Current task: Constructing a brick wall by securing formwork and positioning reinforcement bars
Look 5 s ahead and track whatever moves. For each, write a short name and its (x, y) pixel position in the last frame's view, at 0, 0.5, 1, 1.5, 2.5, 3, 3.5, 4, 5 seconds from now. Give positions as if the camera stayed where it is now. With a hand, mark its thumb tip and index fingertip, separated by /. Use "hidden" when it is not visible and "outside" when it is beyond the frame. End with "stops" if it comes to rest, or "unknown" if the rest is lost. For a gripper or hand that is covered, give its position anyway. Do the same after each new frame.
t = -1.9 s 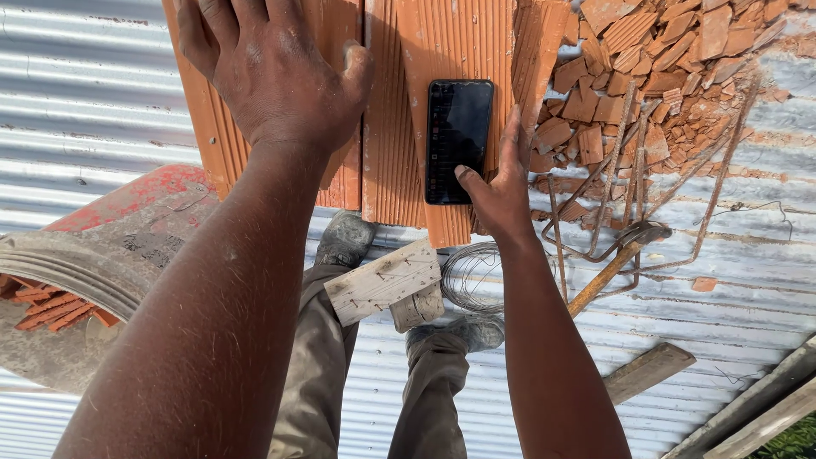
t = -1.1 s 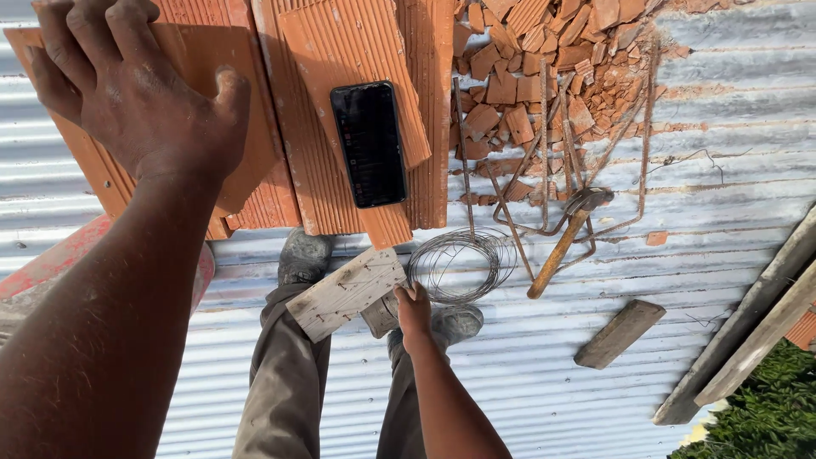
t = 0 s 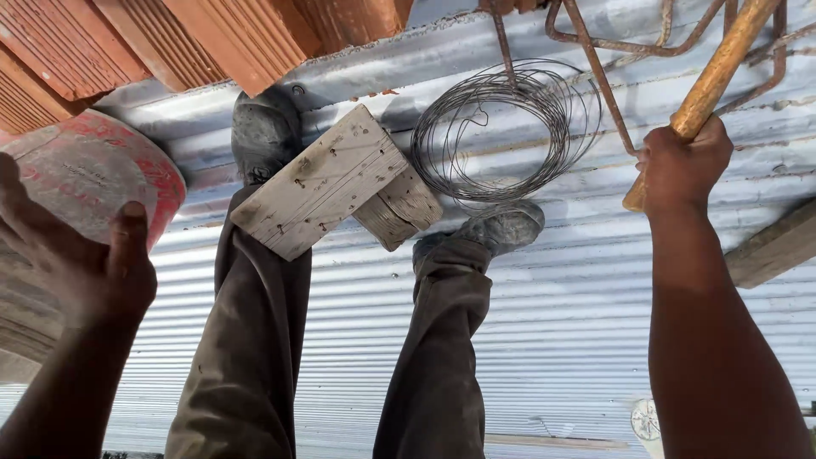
claw hammer with wooden handle: (717, 74) (449, 324) (303, 350) (250, 359) (332, 343) (390, 279) (319, 329) (295, 370) (392, 354)
nailed wooden formwork boards: (331, 186) (338, 191) (354, 236) (349, 229) (350, 221) (329, 195) (301, 183) (324, 232) (368, 233)
left hand: (130, 205)/(4, 165) (306, 243)/(280, 203) (315, 292)/(310, 257) (304, 269)/(304, 238) (328, 216)/(300, 231) (279, 149)/(261, 135) (357, 275)/(353, 251) (302, 189)/(289, 225) (339, 198)/(329, 235)
right hand: (662, 135)/(678, 134) (469, 405)/(467, 367) (381, 405)/(388, 364) (363, 411)/(369, 370) (433, 397)/(436, 354) (478, 337)/(473, 308) (403, 386)/(425, 334) (377, 405)/(396, 344) (442, 413)/(450, 387)

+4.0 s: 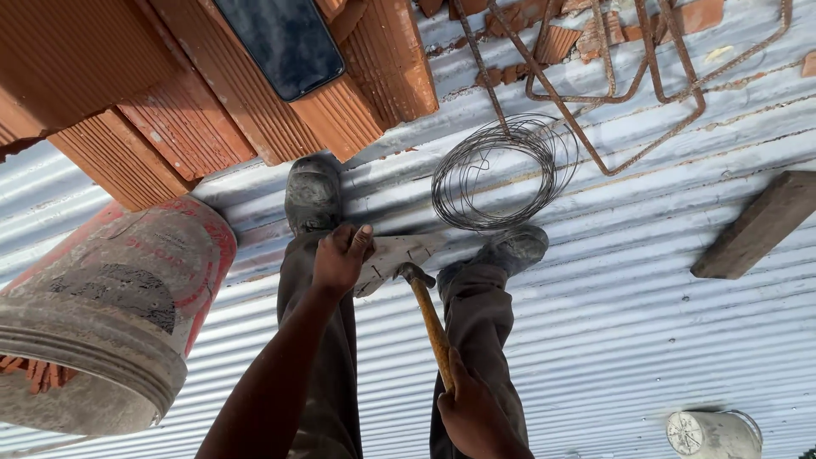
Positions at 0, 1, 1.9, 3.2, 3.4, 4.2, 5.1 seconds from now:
claw hammer with wooden handle: (431, 319) (450, 326) (430, 246) (409, 288) (421, 309) (431, 311) (443, 344)
nailed wooden formwork boards: (386, 258) (425, 257) (394, 187) (336, 231) (362, 252) (378, 269) (382, 232)
left hand: (370, 225)/(358, 256) (397, 229)/(387, 261) (342, 216)/(340, 237) (341, 203)/(332, 193) (384, 267)/(368, 255) (351, 237)/(351, 243) (402, 273)/(389, 285)
right hand: (449, 393)/(453, 344) (499, 404)/(500, 383) (491, 358)/(492, 343) (440, 353)/(451, 340) (455, 379)/(462, 385) (467, 390)/(469, 365) (464, 407)/(471, 371)

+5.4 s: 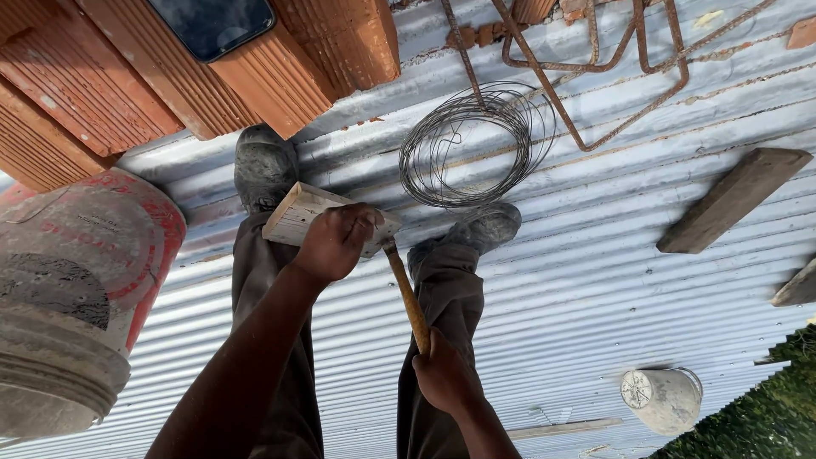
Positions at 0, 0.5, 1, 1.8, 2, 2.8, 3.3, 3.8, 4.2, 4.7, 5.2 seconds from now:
claw hammer with wooden handle: (407, 291) (408, 283) (440, 372) (435, 353) (420, 366) (375, 350) (396, 352) (373, 327) (366, 316) (396, 301) (395, 319)
nailed wooden formwork boards: (312, 219) (312, 219) (409, 302) (378, 283) (367, 281) (358, 222) (360, 222) (320, 221) (318, 209) (329, 216) (332, 205)
left hand: (368, 218)/(379, 222) (362, 236)/(360, 218) (371, 331)/(361, 305) (350, 344)/(343, 308) (348, 355)/(337, 320) (360, 258)/(294, 193) (338, 271)/(302, 216) (307, 268)/(270, 251) (311, 239)/(266, 244) (306, 222)/(270, 225) (338, 267)/(314, 286)
right hand: (421, 360)/(420, 353) (430, 345)/(431, 332) (479, 457)/(491, 398) (468, 451)/(477, 391) outside/(466, 406) (427, 458)/(425, 391) (465, 458)/(457, 390) (421, 393)/(410, 341) (414, 382)/(409, 345) (455, 327)/(455, 323) (447, 377)/(448, 368)

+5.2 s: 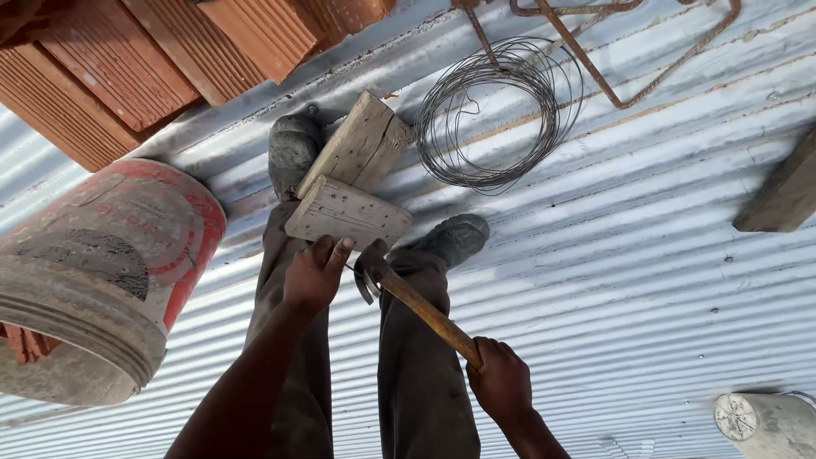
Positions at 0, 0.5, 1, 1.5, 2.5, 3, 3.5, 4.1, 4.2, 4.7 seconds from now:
claw hammer with wooden handle: (418, 305) (399, 331) (389, 299) (383, 285) (440, 336) (429, 336) (420, 330) (424, 313) (423, 317) (402, 283)
nailed wooden formwork boards: (351, 185) (351, 185) (351, 185) (351, 185) (401, 229) (394, 228) (381, 236) (378, 234) (382, 238) (331, 215)
left hand: (350, 240)/(330, 263) (348, 246)/(341, 260) (290, 242)/(259, 255) (281, 138)/(290, 147) (385, 254)/(376, 240) (373, 258)/(366, 242) (356, 262)/(349, 258) (354, 245)/(340, 261) (358, 254)/(341, 265) (297, 189)/(284, 221)
right hand: (476, 367)/(477, 357) (421, 395)/(437, 372) (401, 381)/(420, 331) (401, 360)/(404, 320) (455, 438)/(465, 369) (449, 447)/(451, 376) (450, 419)/(461, 370) (460, 377)/(463, 346) (457, 381)/(460, 351) (445, 331)/(446, 313)

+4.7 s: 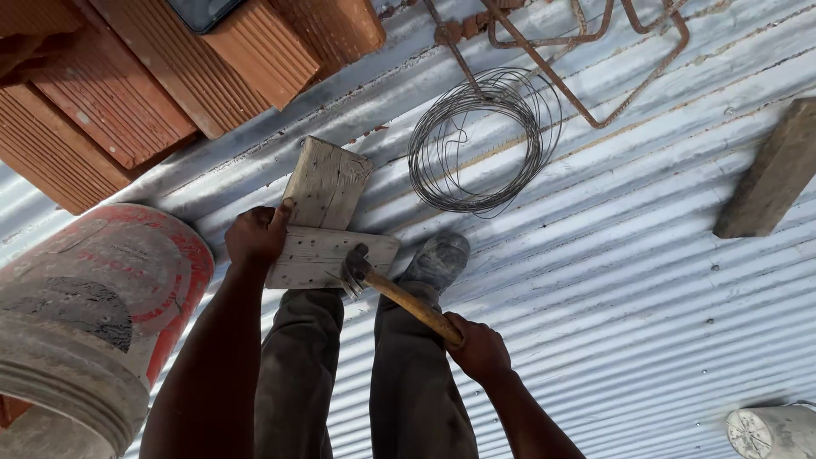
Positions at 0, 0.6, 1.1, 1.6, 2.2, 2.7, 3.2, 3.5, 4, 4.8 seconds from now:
claw hammer with wooden handle: (399, 296) (378, 325) (374, 323) (377, 287) (360, 237) (389, 260) (391, 278) (383, 279) (408, 271) (366, 276)
nailed wooden formwork boards: (325, 226) (303, 200) (303, 200) (303, 200) (328, 203) (348, 215) (351, 229) (349, 226) (365, 219) (357, 215)
left hand: (289, 200)/(275, 235) (319, 268)/(315, 282) (221, 233)/(272, 236) (213, 171)/(230, 158) (304, 185)/(308, 206) (333, 205)/(331, 218) (323, 211)/(329, 242) (319, 210)/(321, 244) (332, 220)/(335, 253) (321, 188)/(318, 222)
right hand: (447, 343)/(446, 325) (412, 410)/(423, 361) (364, 402)/(385, 373) (383, 395)/(413, 360) (354, 305)/(372, 299) (354, 356)/(366, 358) (353, 360)/(369, 368) (350, 360)/(365, 362) (409, 359)/(422, 356) (312, 324)/(319, 330)

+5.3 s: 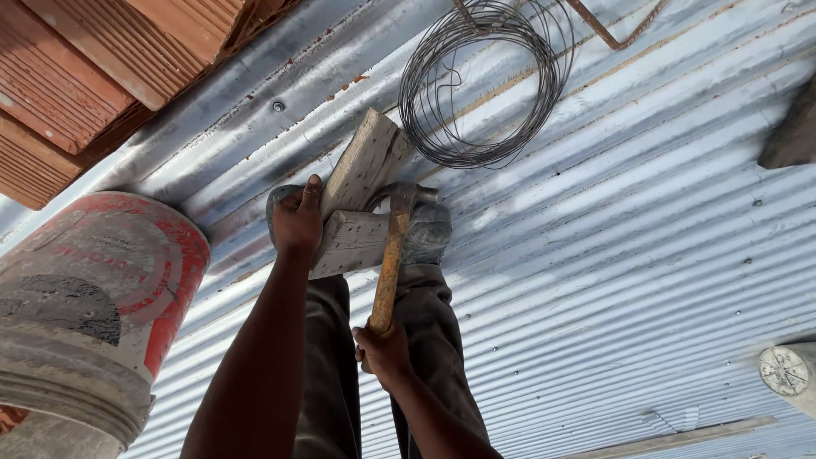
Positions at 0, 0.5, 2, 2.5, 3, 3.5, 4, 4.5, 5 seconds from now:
claw hammer with wooden handle: (393, 252) (405, 254) (386, 257) (381, 254) (381, 246) (384, 224) (380, 249) (397, 247) (399, 242)
nailed wooden formwork boards: (358, 201) (364, 210) (353, 207) (346, 198) (344, 199) (344, 214) (336, 215) (351, 213) (351, 213)
split wood piece with nail holes: hidden hidden hidden hidden hidden (334, 147) (317, 150) stops
left hand: (313, 178)/(319, 213) (323, 185)/(331, 220) (305, 179)/(318, 207) (291, 169)/(309, 203) (298, 166)/(313, 201) (289, 160)/(307, 194) (323, 193)/(321, 208) (333, 211)/(329, 229) (319, 213)/(319, 239)
right hand: (352, 329)/(360, 340) (388, 346)/(394, 357) (366, 337)/(385, 338) (355, 310)/(372, 314) (371, 296)/(385, 301) (420, 305)/(437, 285) (360, 315)/(375, 307) (386, 336)/(402, 336) (356, 318)/(373, 331)

